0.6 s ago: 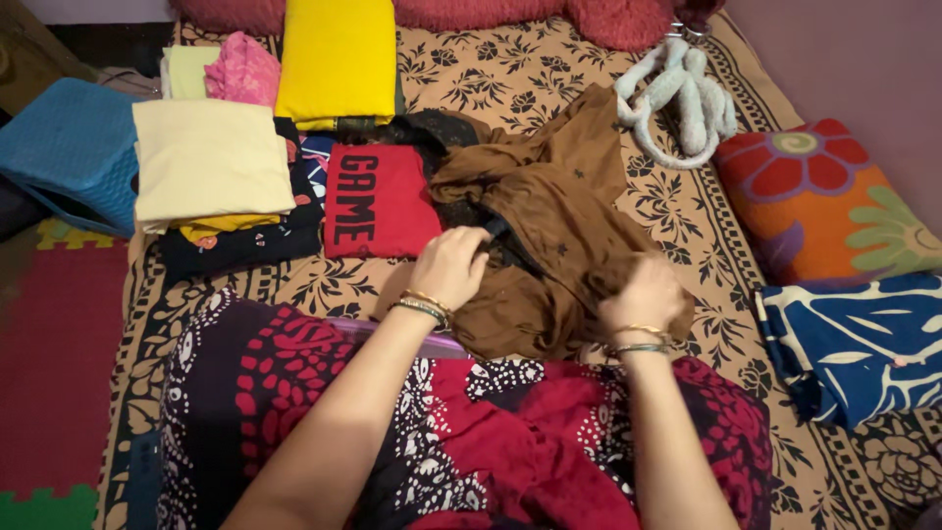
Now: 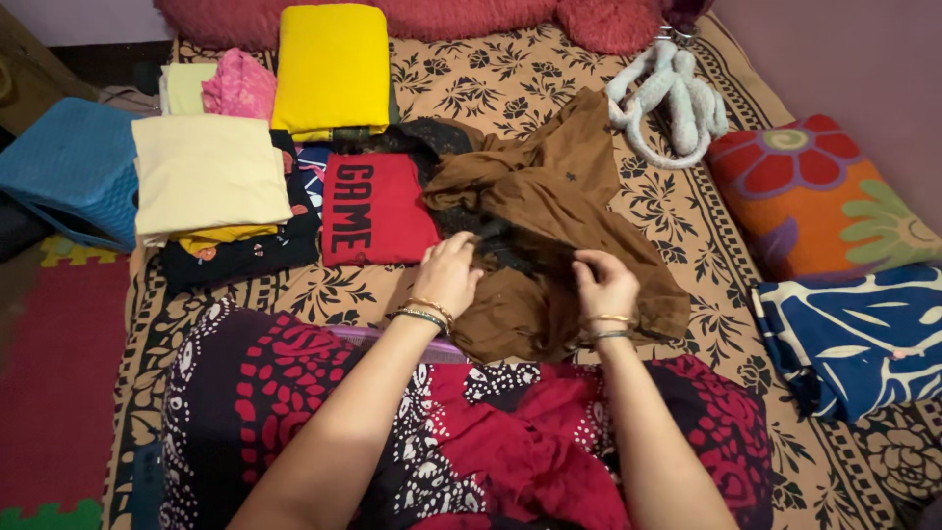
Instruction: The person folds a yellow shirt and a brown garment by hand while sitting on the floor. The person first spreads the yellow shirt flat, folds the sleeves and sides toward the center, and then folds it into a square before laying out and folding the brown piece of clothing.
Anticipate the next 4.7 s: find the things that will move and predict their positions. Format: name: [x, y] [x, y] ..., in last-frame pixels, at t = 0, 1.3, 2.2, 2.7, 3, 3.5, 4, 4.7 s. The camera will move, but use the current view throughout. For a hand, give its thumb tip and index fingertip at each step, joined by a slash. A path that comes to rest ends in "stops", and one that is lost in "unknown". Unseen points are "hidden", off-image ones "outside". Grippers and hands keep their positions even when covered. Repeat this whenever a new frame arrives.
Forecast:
brown garment with black lace trim: [548, 233] [547, 245] [547, 264] [567, 185] [621, 219] [648, 220] [616, 226] [555, 221]
left hand: [477, 272]/[471, 245] [451, 244]/[447, 244] [430, 263]/[427, 244] outside [518, 141]/[506, 119] [591, 316]/[589, 278] [427, 184]/[429, 169] [519, 322]/[529, 283]
right hand: [582, 262]/[583, 253] [708, 240]/[690, 224] [568, 288]/[576, 280] [736, 236]/[734, 231] [737, 240]/[783, 233] [611, 286]/[608, 268] [551, 299]/[556, 277] [531, 309]/[521, 287]

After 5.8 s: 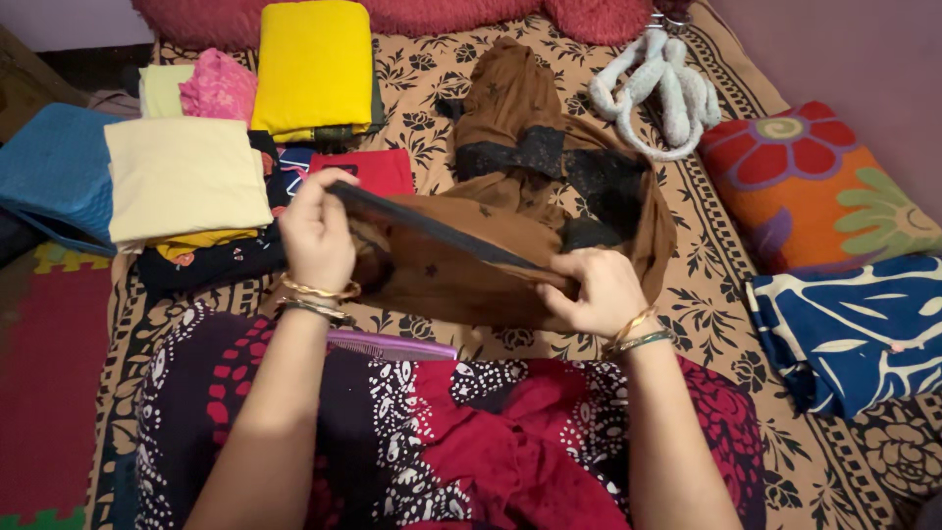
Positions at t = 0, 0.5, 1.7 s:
left hand: [331, 194]/[349, 182] [289, 189]/[306, 175] [485, 310]/[486, 299]
right hand: [546, 291]/[557, 273] [668, 247]/[677, 229] [508, 313]/[507, 292]

